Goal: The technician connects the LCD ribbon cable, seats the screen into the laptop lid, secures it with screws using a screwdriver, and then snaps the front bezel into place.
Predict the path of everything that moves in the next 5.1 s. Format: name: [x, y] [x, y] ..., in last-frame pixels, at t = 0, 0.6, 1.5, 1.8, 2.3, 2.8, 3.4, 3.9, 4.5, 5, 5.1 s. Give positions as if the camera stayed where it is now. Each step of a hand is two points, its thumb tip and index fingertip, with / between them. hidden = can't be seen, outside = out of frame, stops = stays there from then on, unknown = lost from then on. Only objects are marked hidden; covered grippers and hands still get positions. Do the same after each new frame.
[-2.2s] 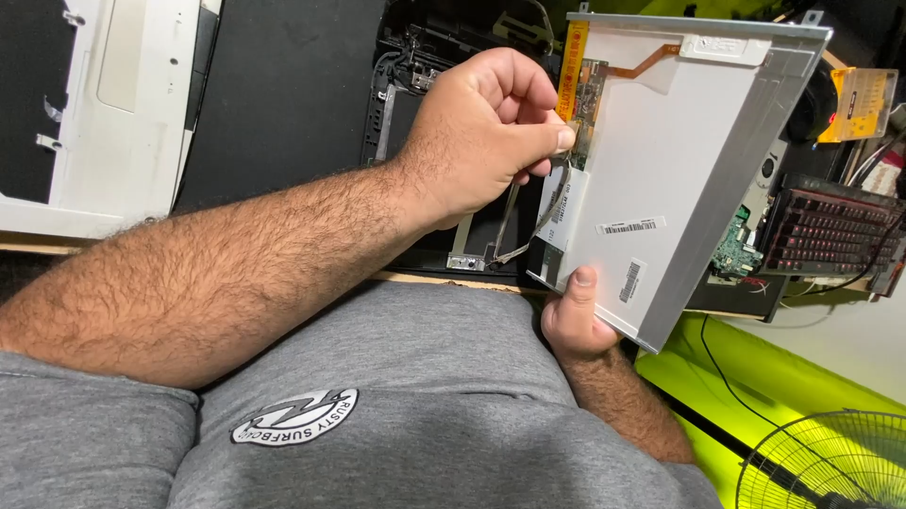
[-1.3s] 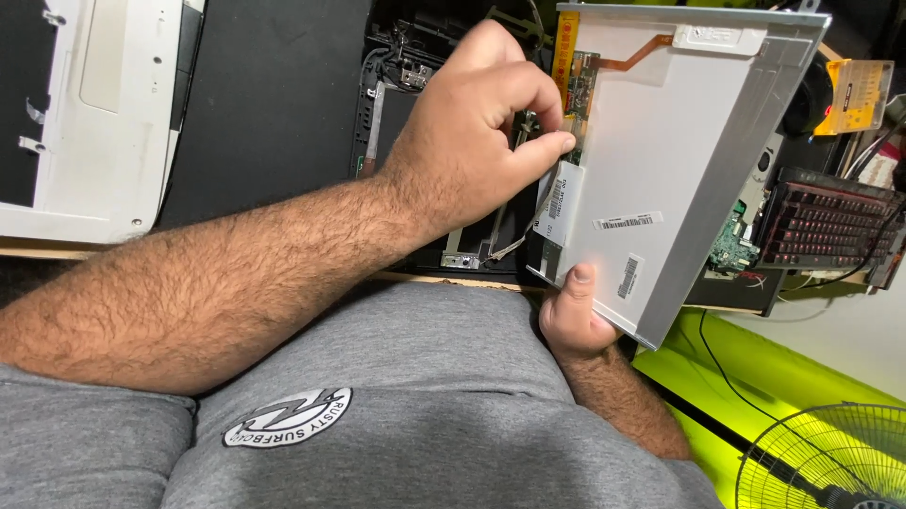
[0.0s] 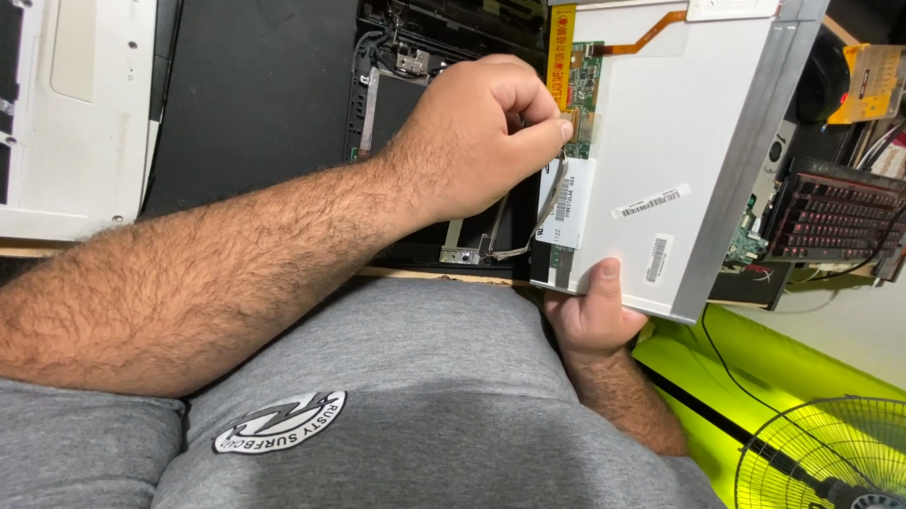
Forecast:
LCD screen panel: [665, 148] [659, 154] [673, 155] [687, 153] [653, 171] [492, 190] [491, 175] [484, 186] stops
left hand: [562, 125]/[531, 147] [557, 120]/[515, 147] [571, 129]/[550, 138] [569, 127]/[563, 139] [554, 128]/[542, 90] [364, 98]/[405, 96] [388, 135]/[406, 114] [379, 149]/[373, 76] stops
right hand: [610, 260]/[648, 227] [599, 261]/[646, 232] [589, 258]/[665, 219] [601, 260]/[659, 228] [605, 246]/[627, 206] [573, 208]/[576, 203] [602, 191]/[592, 163] [592, 189]/[590, 177] [583, 214]/[593, 193] [583, 216]/[599, 183] [588, 219]/[600, 179]

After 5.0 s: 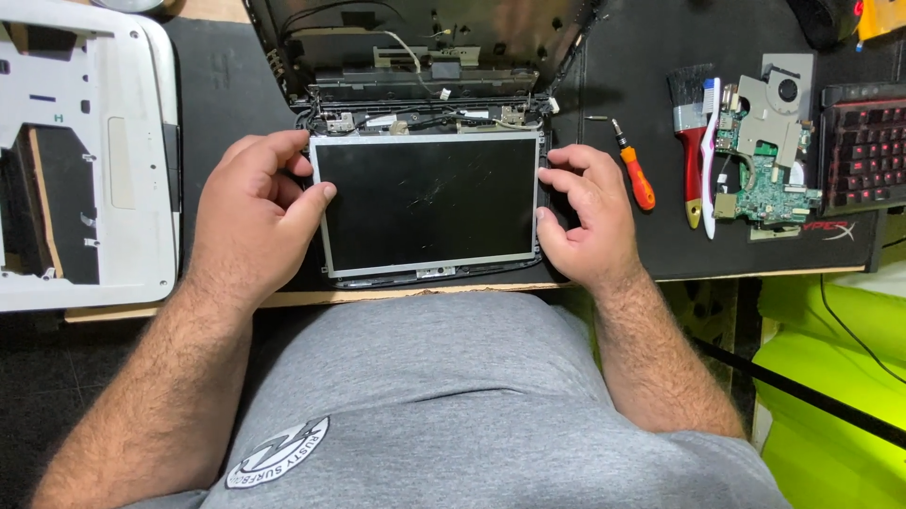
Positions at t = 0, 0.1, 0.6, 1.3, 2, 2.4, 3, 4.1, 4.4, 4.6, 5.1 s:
LCD screen panel: [426, 202] [426, 202] [429, 199] [428, 199] [433, 199] [439, 199] [446, 196] [435, 193] stops
left hand: [323, 189]/[311, 139] [323, 190]/[312, 140] [324, 199]/[309, 137] [314, 212]/[310, 149] [323, 181]/[308, 153] [299, 162]/[323, 143] [297, 154]/[310, 144] [328, 271]/[309, 220] [332, 271]/[307, 225] [336, 275]/[308, 237] [323, 258]/[301, 225]
right hand: [543, 206]/[542, 172] [547, 208]/[541, 169] [545, 201]/[543, 164] [532, 209]/[538, 160] [532, 199]/[533, 160] [528, 194]/[532, 147] [527, 200]/[532, 153] [551, 238]/[553, 179] [548, 242]/[549, 184] [541, 244]/[552, 181] [522, 249]/[524, 203]

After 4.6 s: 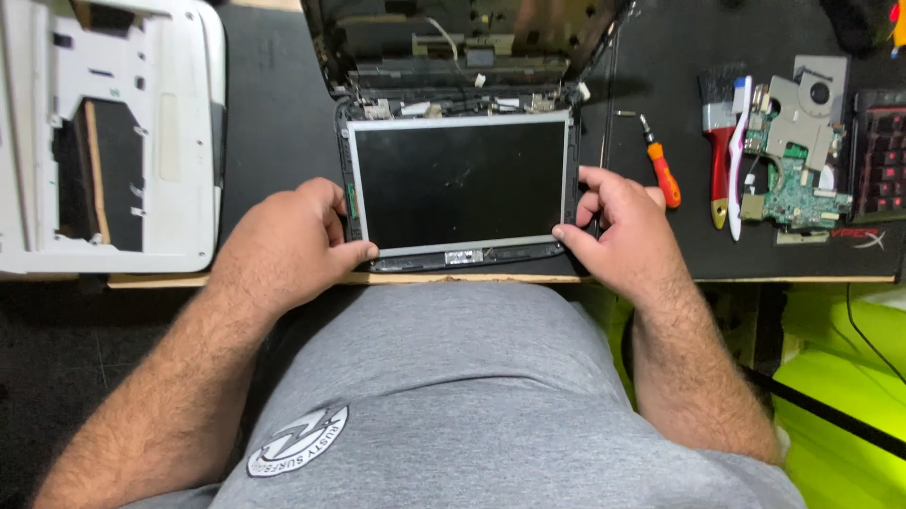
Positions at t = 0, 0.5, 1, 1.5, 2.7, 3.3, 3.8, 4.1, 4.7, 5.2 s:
orange-handled screwdriver: [660, 167] [660, 167] [660, 167] [683, 159] [578, 224] outside outside outside outside outside
left hand: [364, 255]/[339, 218] [352, 238]/[333, 206] [358, 241]/[327, 179] [362, 236]/[330, 169] [495, 248]/[491, 245] [525, 221]/[530, 186] [507, 202]/[500, 185] [503, 191]/[492, 177] [502, 184]/[493, 174] [503, 163]/[514, 143]
right hand: [563, 236]/[576, 175] [543, 241]/[548, 196] [616, 195]/[631, 168] [674, 173]/[685, 151] [569, 234]/[598, 202] outside outside outside outside outside

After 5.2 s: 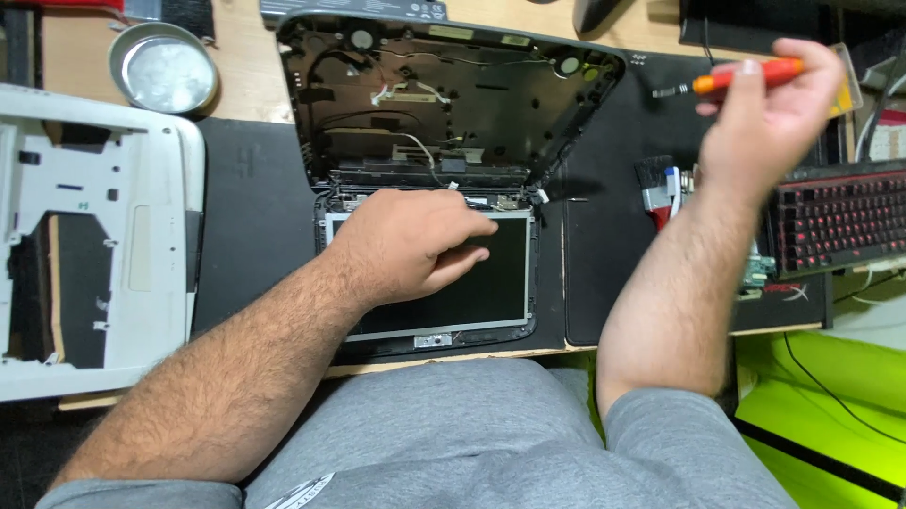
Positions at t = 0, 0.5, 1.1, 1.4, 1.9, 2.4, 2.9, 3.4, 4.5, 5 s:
orange-handled screwdriver: [729, 81] [577, 166] [550, 174] [549, 175] [551, 177] [558, 191] [559, 212] [555, 217] [611, 206] [584, 218]
left hand: [478, 252]/[486, 233] [487, 232]/[499, 193] [480, 225]/[490, 216] [489, 229]/[494, 210] [483, 224]/[489, 226] [483, 217]/[489, 219] [482, 222]/[488, 221] [482, 221]/[486, 220] [498, 282]/[502, 238] [477, 318]/[502, 255]
right hand: [748, 69]/[780, 49] [602, 144]/[609, 123] [574, 151]/[585, 124] [575, 153]/[585, 127] [570, 161]/[587, 131] [569, 191]/[602, 156] [567, 227]/[605, 189] [554, 233]/[591, 195] [609, 216]/[680, 185] [575, 221]/[609, 200]

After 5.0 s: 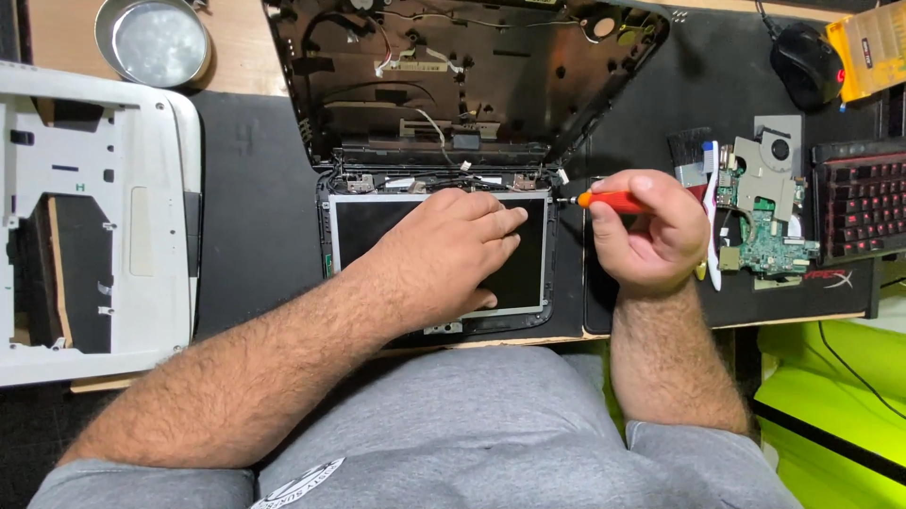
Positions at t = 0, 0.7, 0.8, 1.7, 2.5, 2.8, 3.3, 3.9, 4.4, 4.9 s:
orange-handled screwdriver: [606, 201] [592, 198] [592, 197] [589, 202] [586, 204] [588, 203] [585, 208] [591, 202] [596, 203] [589, 188]
left hand: [487, 304]/[514, 238] [486, 298]/[512, 242] [485, 299]/[511, 242] [484, 298]/[512, 242] [492, 293]/[512, 242] stops
right hand: [595, 203]/[634, 181] [584, 199]/[615, 176] [582, 195]/[613, 177] [592, 215]/[624, 209] [587, 211]/[606, 210] [576, 203]/[603, 205] [566, 208]/[599, 213] [576, 202]/[616, 201] [581, 197]/[626, 200] [555, 184]/[559, 152]

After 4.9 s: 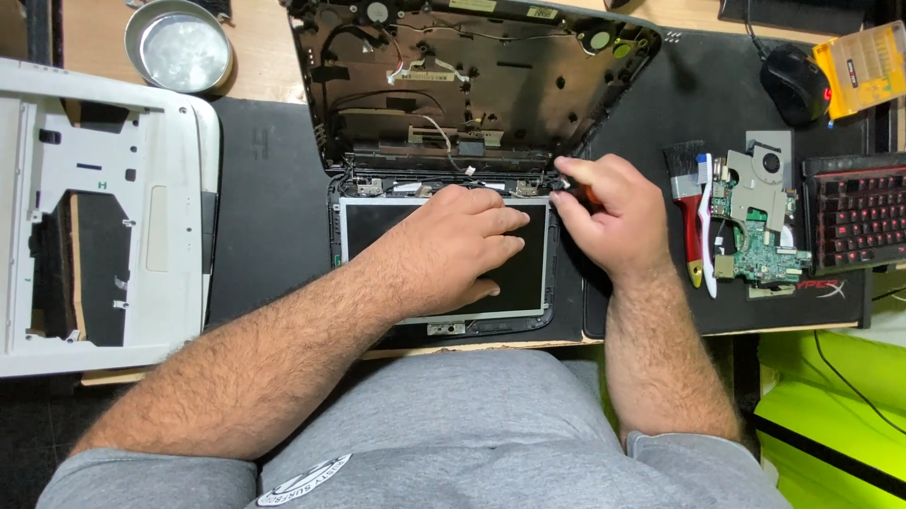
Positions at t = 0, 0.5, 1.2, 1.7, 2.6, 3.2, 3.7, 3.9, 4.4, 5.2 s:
black wire with white connector: [561, 182] [557, 176] [555, 174] [555, 173] [567, 172] [555, 177] [569, 174] [568, 169] [557, 161] [561, 170]
left hand: [493, 288]/[516, 244] [491, 290]/[517, 245] [485, 291]/[514, 247] [485, 292]/[514, 238] [488, 291]/[517, 237] [488, 290]/[515, 237] [491, 279]/[512, 224] stops
right hand: [557, 191]/[560, 161] [563, 174]/[554, 163] [555, 175]/[557, 171] [556, 174]/[562, 167] [569, 173]/[572, 165] [554, 186]/[559, 173] [557, 202]/[568, 199] [551, 192]/[553, 182] [551, 186]/[546, 177] [558, 186]/[561, 181]

